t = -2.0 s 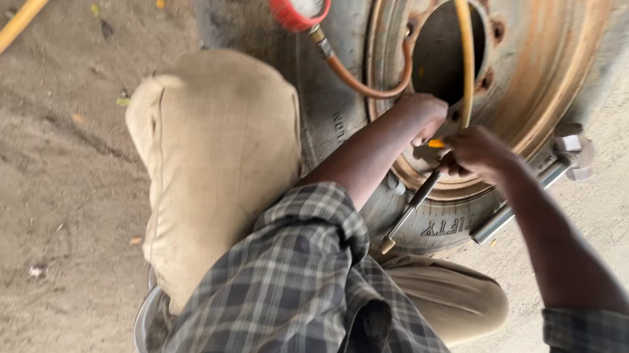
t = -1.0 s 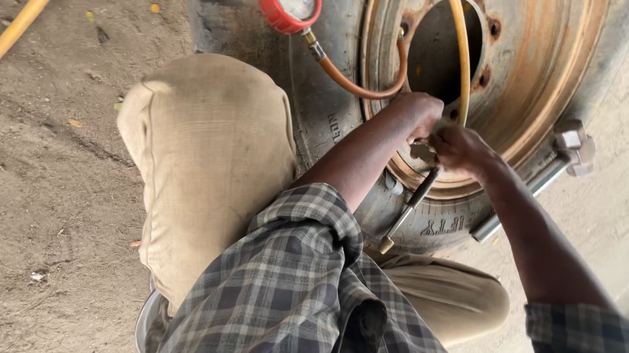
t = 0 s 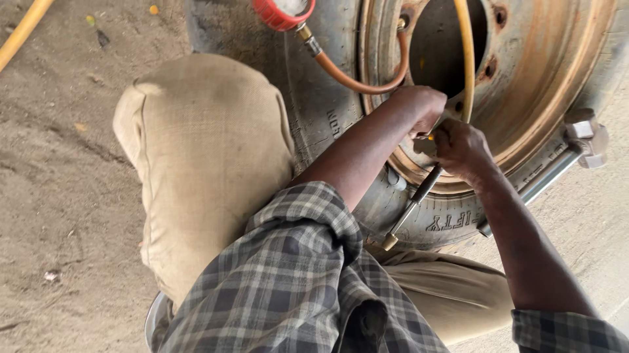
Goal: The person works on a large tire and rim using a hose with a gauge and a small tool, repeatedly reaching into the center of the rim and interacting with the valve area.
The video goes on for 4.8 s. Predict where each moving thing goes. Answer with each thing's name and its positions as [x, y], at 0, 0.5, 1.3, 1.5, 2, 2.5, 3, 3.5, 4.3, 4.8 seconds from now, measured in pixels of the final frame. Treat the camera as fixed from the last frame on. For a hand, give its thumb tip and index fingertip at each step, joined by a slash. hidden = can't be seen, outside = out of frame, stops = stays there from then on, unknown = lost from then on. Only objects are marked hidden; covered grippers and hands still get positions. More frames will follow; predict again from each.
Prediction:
orange-handled valve core tool: [430, 137] [439, 135] [444, 136] [437, 136] [446, 132] [449, 128] [441, 134] [437, 135] [441, 136] [442, 135]
right hand: [436, 130]/[434, 134] [431, 134]/[431, 134] [430, 136]/[429, 129] [426, 140]/[429, 125] [432, 132]/[429, 127] [439, 133]/[446, 120] [439, 135]/[435, 127] [434, 135]/[425, 126] stops

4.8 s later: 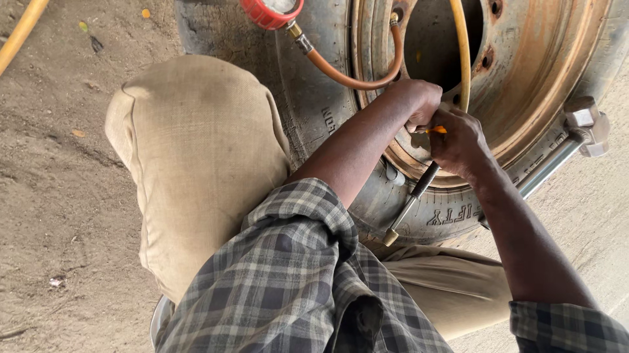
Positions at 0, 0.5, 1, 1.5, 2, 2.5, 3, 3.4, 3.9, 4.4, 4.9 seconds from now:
right hand: [429, 132]/[422, 122] [439, 124]/[441, 128] [433, 130]/[430, 119] [433, 130]/[436, 123] [432, 127]/[429, 125] [443, 123]/[432, 119] [435, 133]/[436, 125] [432, 133]/[432, 132] [425, 128]/[422, 130] [429, 135]/[435, 117] [433, 125]/[426, 118]

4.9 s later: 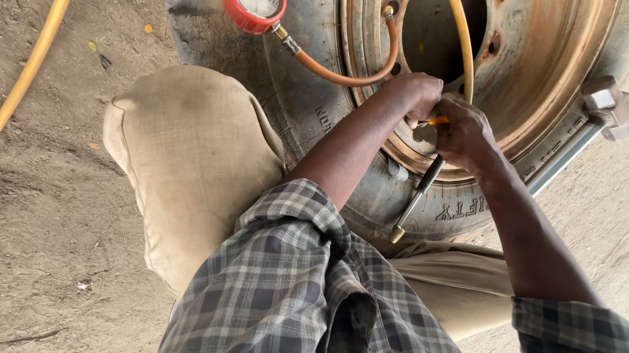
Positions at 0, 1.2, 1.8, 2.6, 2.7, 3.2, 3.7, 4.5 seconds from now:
orange-handled valve core tool: [437, 121] [441, 122] [435, 121] [447, 124] [447, 125] [447, 122] [445, 117] [456, 125]
left hand: [415, 123]/[414, 111] [412, 125]/[411, 111] [411, 123]/[413, 112] [413, 124]/[412, 117] [413, 124]/[412, 117] [415, 123]/[411, 119] [422, 116]/[421, 113] [432, 113]/[433, 105]
right hand: [437, 117]/[429, 111] [432, 122]/[431, 114] [429, 123]/[430, 114] [436, 126]/[436, 118] [436, 125]/[436, 119] [445, 114]/[443, 117] [457, 116]/[453, 114] [480, 123]/[466, 121]

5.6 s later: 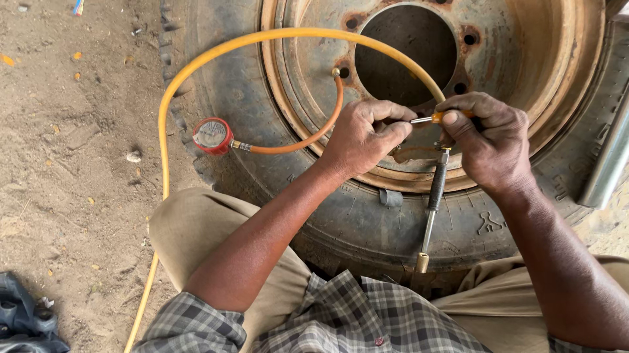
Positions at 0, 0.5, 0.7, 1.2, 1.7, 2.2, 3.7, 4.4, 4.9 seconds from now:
orange-handled valve core tool: [436, 118] [424, 121] [422, 119] [425, 121] [421, 124] [445, 128] [436, 143] [442, 158] [455, 139]
left hand: [406, 129]/[412, 120] [398, 124]/[404, 121] [395, 119]/[403, 117] [399, 119]/[405, 115] [393, 119]/[400, 120] [405, 112]/[415, 109] [401, 108]/[409, 127] [405, 80]/[406, 82] [433, 158]/[438, 146]
right hand: [443, 114]/[439, 110] [427, 123]/[430, 115] [428, 122]/[429, 116] [429, 121]/[431, 119] [427, 128]/[424, 119] [461, 120]/[445, 122] [450, 130]/[443, 148] [448, 146]/[446, 135] [479, 134]/[466, 128]

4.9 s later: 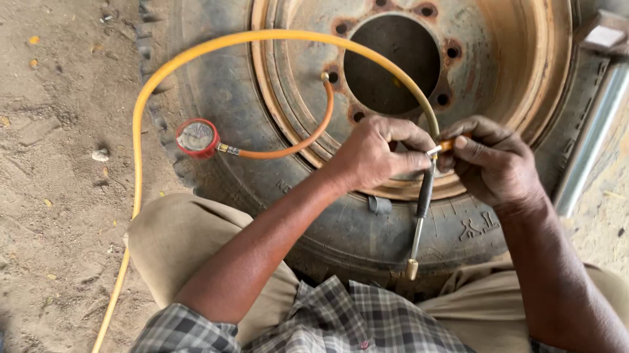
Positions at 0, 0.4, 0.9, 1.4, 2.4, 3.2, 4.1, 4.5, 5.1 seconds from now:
orange-handled valve core tool: [444, 146] [447, 155] [409, 144] [406, 143] hidden [395, 140] hidden hidden hidden
left hand: [423, 165]/[428, 153] [437, 168]/[443, 151] [379, 150]/[386, 138] [381, 151]/[386, 140] [400, 148]/[390, 146] [391, 153]/[394, 147] [408, 149]/[412, 134] [410, 163]/[407, 154] [414, 146]/[412, 139]
right hand: [466, 142]/[454, 136] [465, 131]/[446, 137] [414, 140]/[419, 135] [406, 141]/[414, 137] [402, 147]/[404, 145] [395, 150]/[403, 121] [408, 145]/[416, 146] [424, 152]/[434, 141] [421, 142]/[428, 142]

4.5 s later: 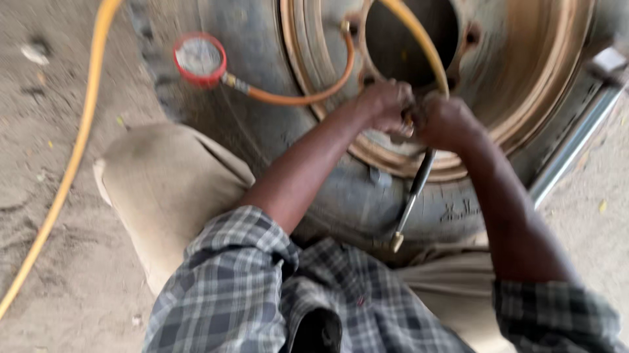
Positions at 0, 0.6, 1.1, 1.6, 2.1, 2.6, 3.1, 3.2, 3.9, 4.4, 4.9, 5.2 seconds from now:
orange-handled valve core tool: hidden hidden [424, 125] [422, 123] [429, 117] [436, 112] [424, 120] [423, 120] [415, 118] [409, 115] [408, 118] [407, 120]
left hand: [402, 143]/[400, 133] [404, 128]/[402, 120] [407, 124]/[406, 116] [411, 125]/[410, 116] [419, 122]/[415, 112] [426, 120]/[422, 112] [428, 115]/[422, 109] [428, 115]/[422, 110] [431, 112]/[424, 110] [442, 96]/[436, 97] [418, 117]/[416, 115] [408, 127]/[406, 125]
right hand: [410, 136]/[420, 128] [415, 125]/[419, 128] [424, 126]/[427, 127] [423, 127]/[419, 126] [424, 118]/[423, 120] [439, 108]/[443, 121] [425, 116]/[422, 115] [422, 117]/[420, 116] [418, 116]/[420, 116] [433, 93]/[430, 93] [452, 90]/[446, 121] [433, 97]/[426, 114]

